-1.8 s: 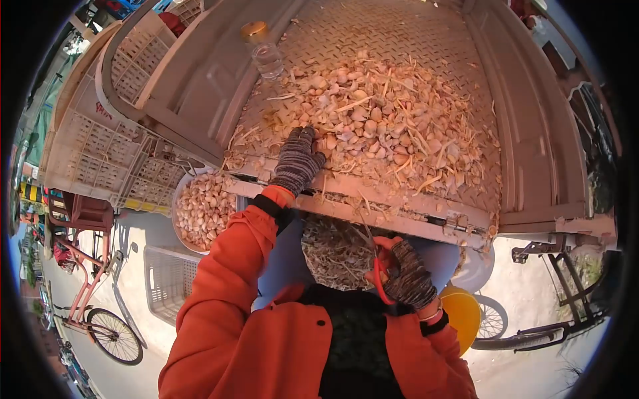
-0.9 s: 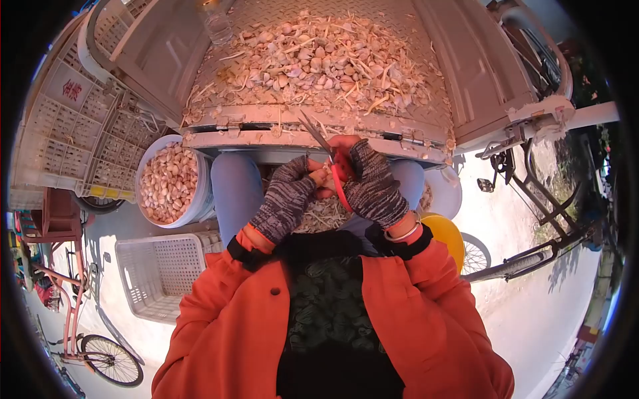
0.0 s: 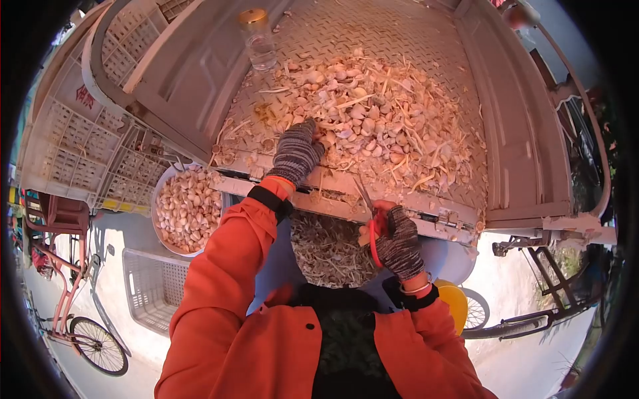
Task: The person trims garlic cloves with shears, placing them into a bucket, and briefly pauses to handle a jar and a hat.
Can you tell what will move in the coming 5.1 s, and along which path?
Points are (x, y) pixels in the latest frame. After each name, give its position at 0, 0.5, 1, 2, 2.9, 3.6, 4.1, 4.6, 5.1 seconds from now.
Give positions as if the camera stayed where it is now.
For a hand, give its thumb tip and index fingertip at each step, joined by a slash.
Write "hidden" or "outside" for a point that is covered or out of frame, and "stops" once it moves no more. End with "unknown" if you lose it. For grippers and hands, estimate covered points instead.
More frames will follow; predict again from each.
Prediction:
red-handled shears: (372, 219) (375, 207) (366, 244) (382, 214) (361, 244) (387, 237) (385, 240) (381, 258) (391, 269)
garlic clove with stem: hidden (319, 146) (331, 214) (347, 183) hidden hidden hidden hidden hidden
left hand: (321, 143)/(314, 130) (322, 151)/(321, 139) (333, 226)/(336, 206) (350, 192)/(347, 172) (190, 203)/(176, 188) (334, 155)/(330, 139) (336, 150)/(329, 138) (369, 155)/(366, 143) (456, 315)/(476, 297)
right hand: (361, 231)/(373, 206) (376, 217)/(377, 193) (362, 252)/(363, 231) (375, 223)/(386, 194) (344, 250)/(346, 228) (372, 240)/(377, 216) (377, 248)/(381, 225) (382, 265)/(380, 251) (398, 274)/(386, 265)

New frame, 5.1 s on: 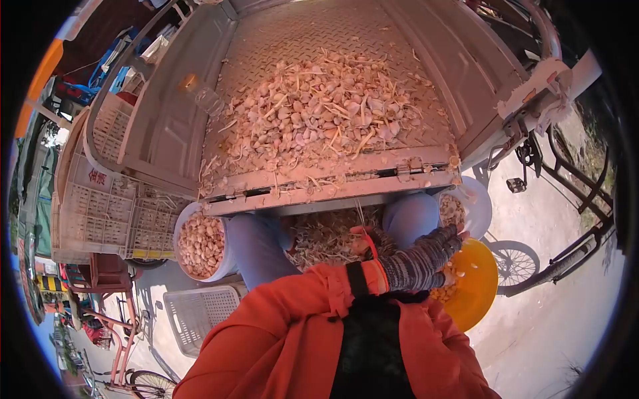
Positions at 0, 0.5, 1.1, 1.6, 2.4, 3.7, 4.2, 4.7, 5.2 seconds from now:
red-handled shears: (366, 235) (373, 202) (376, 188) (345, 209) (348, 204) (353, 185) (361, 180) (362, 182) (365, 168)
pinkish garlic clove: hidden hidden (319, 109) (306, 180) hidden hidden hidden hidden hidden
left hand: (443, 262)/(459, 233) (314, 113)/(301, 98) (320, 112)/(314, 105) (319, 194)/(312, 179) (308, 138)/(303, 124) (306, 170)/(316, 165) (306, 132)/(297, 127) (304, 130)/(299, 120) (278, 143)/(280, 147)
right hand: (375, 238)/(361, 233) (361, 207)/(364, 189) (365, 195)/(370, 171) (341, 218)/(342, 197) (336, 215)/(335, 192) (342, 197)/(338, 184) (348, 181)/(347, 166) (355, 187)/(357, 167) (360, 169)/(351, 152)

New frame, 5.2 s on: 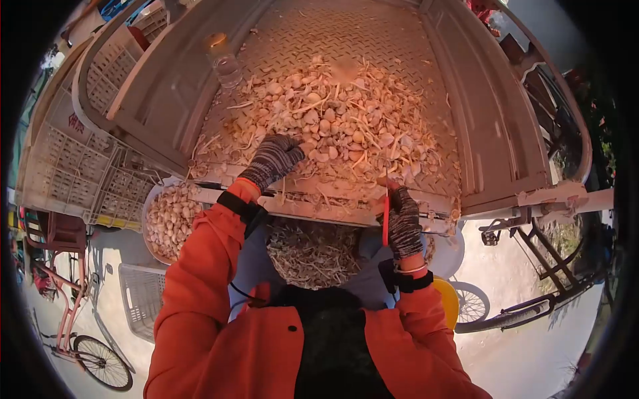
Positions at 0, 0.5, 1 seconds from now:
red-handled shears: (386, 204) (358, 180) (358, 186)
left hand: (302, 149)/(301, 153) (307, 168)/(307, 147) (300, 168)/(300, 160)
right hand: (380, 203)/(378, 185) (357, 185)/(356, 164) (354, 189)/(356, 170)

